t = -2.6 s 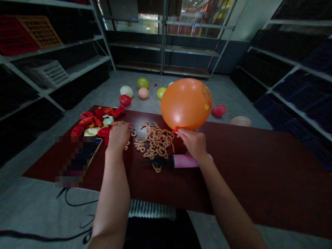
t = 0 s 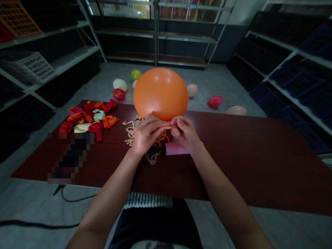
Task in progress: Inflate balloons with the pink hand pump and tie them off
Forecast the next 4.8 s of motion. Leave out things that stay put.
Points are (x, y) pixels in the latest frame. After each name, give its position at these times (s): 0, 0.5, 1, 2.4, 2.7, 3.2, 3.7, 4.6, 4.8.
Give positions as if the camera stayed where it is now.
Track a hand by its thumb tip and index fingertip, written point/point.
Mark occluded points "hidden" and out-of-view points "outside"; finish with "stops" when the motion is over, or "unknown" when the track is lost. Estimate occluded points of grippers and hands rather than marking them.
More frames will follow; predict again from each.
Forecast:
inflated orange balloon: (161, 94) (166, 93) (186, 95) (170, 92) (169, 93) (172, 93) (169, 88) stops
beige elastic tie: (173, 122) (159, 125) (167, 126) (173, 124) (168, 122) (165, 117) (170, 125) (162, 112) (163, 112)
left hand: (168, 127)/(171, 125) (162, 116)/(161, 116) (169, 121)/(167, 120) (168, 127)/(171, 125) (165, 121)/(163, 122) (159, 115)/(157, 120) (171, 124)/(170, 124) (165, 121)/(172, 119) (167, 123)/(173, 113)
right hand: (177, 118)/(171, 124) (158, 131)/(157, 127) (164, 127)/(166, 129) (176, 120)/(174, 132) (172, 123)/(169, 127) (171, 125)/(167, 125) (166, 129)/(167, 131) (169, 122)/(167, 122) (169, 119)/(169, 121)

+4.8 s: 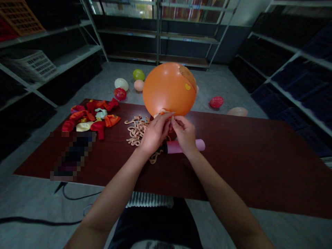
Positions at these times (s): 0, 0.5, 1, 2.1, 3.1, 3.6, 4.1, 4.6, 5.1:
inflated orange balloon: (170, 90) (167, 92) (171, 92) (162, 91) (178, 95) (177, 96) (176, 98) (181, 96) (177, 90)
beige elastic tie: (165, 112) (164, 116) (166, 121) (169, 120) (167, 122) (163, 120) (155, 119) (166, 119) (154, 120)
left hand: (169, 123)/(175, 114) (171, 123)/(172, 120) (167, 120)/(166, 121) (168, 121)/(169, 119) (166, 125)/(167, 118) (162, 116)/(160, 119) (147, 107)/(147, 116) (165, 117)/(164, 118) (146, 108)/(145, 112)
right hand: (170, 120)/(170, 121) (173, 122)/(171, 122) (171, 124)/(168, 122) (174, 122)/(170, 121) (168, 122)/(167, 123) (166, 123)/(165, 125) (163, 126)/(163, 130) (169, 122)/(166, 123) (163, 128)/(161, 131)

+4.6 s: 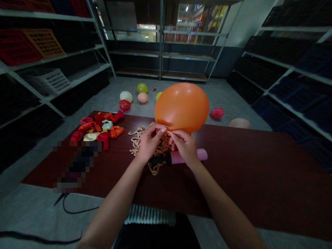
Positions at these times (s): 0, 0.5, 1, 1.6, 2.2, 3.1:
inflated orange balloon: (182, 109) (178, 104) (148, 91) (141, 90) stops
beige elastic tie: (168, 131) (157, 132) (168, 124) hidden hidden hidden
left hand: (167, 129)/(166, 130) (150, 121)/(149, 124) (170, 130)/(173, 128) (166, 106)/(168, 102) (134, 143)/(138, 137) (110, 138)/(108, 130)
right hand: (171, 134)/(168, 135) (165, 139)/(163, 142) (175, 134)/(172, 125) (170, 138)/(166, 137) (167, 142)/(169, 145) (165, 147)/(166, 148)

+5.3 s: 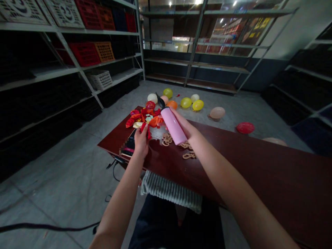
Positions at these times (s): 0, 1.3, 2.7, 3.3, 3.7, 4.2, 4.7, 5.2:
pink hand pump: hidden (214, 145) (204, 158) (205, 158) (206, 157) (207, 156) (203, 155) (203, 153)
red balloon: (144, 127) (204, 130) (178, 117) (183, 118) (185, 119) (185, 119) (183, 119) (175, 120)
left hand: (149, 123)/(147, 128) (199, 125)/(202, 135) (181, 118)/(180, 114) (188, 119)/(187, 116) (190, 119)/(190, 118) (190, 118)/(192, 119) (186, 115)/(188, 123) (181, 114)/(185, 120)

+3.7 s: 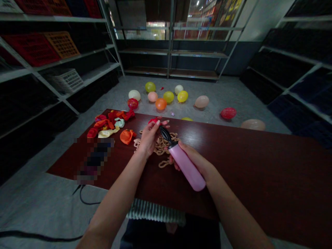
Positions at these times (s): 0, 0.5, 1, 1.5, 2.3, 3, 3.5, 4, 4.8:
pink hand pump: (183, 163) (184, 162) (178, 163) (178, 161) (170, 163) (166, 157) (166, 156) (168, 146) (183, 137)
red balloon: (154, 121) (154, 121) (149, 123) (141, 125) (142, 126) (132, 129) (132, 129) (109, 121) (136, 112)
left hand: (160, 121)/(161, 118) (159, 119)/(164, 120) (153, 117)/(156, 126) (148, 115)/(154, 122) (147, 116)/(152, 129) (140, 116)/(139, 133) (135, 116)/(141, 130) (126, 117)/(127, 130) (150, 109)/(155, 123)
right hand: (177, 141)/(167, 152) (177, 141)/(168, 151) (172, 149)/(168, 153) (171, 153)/(167, 152) (164, 154)/(161, 156) (161, 160)/(161, 152) (161, 160)/(161, 150) (172, 155)/(173, 142) (186, 142)/(191, 137)

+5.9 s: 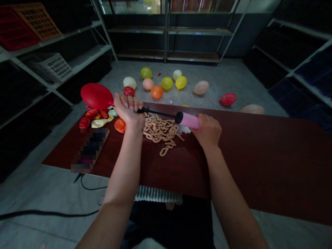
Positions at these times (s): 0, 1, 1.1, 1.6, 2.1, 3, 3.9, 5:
pink hand pump: (184, 120) (176, 120) (176, 119) (176, 119) (172, 119) (186, 120) (181, 119) (177, 121)
red balloon: (96, 95) (115, 96) (109, 97) (92, 84) (117, 93) (92, 96) (108, 101) (119, 100)
left hand: (113, 90)/(126, 106) (134, 94)/(139, 108) (128, 94)/(133, 108) (117, 85)/(127, 107) (132, 91)/(142, 110) (115, 90)/(125, 106) (127, 95)/(135, 109) (138, 95)/(148, 112)
right hand: (193, 123)/(198, 118) (179, 124)/(185, 117) (181, 122)/(186, 116) (179, 123)/(185, 119) (176, 124)/(183, 118) (193, 124)/(198, 119) (191, 122)/(194, 116) (184, 125)/(187, 121)

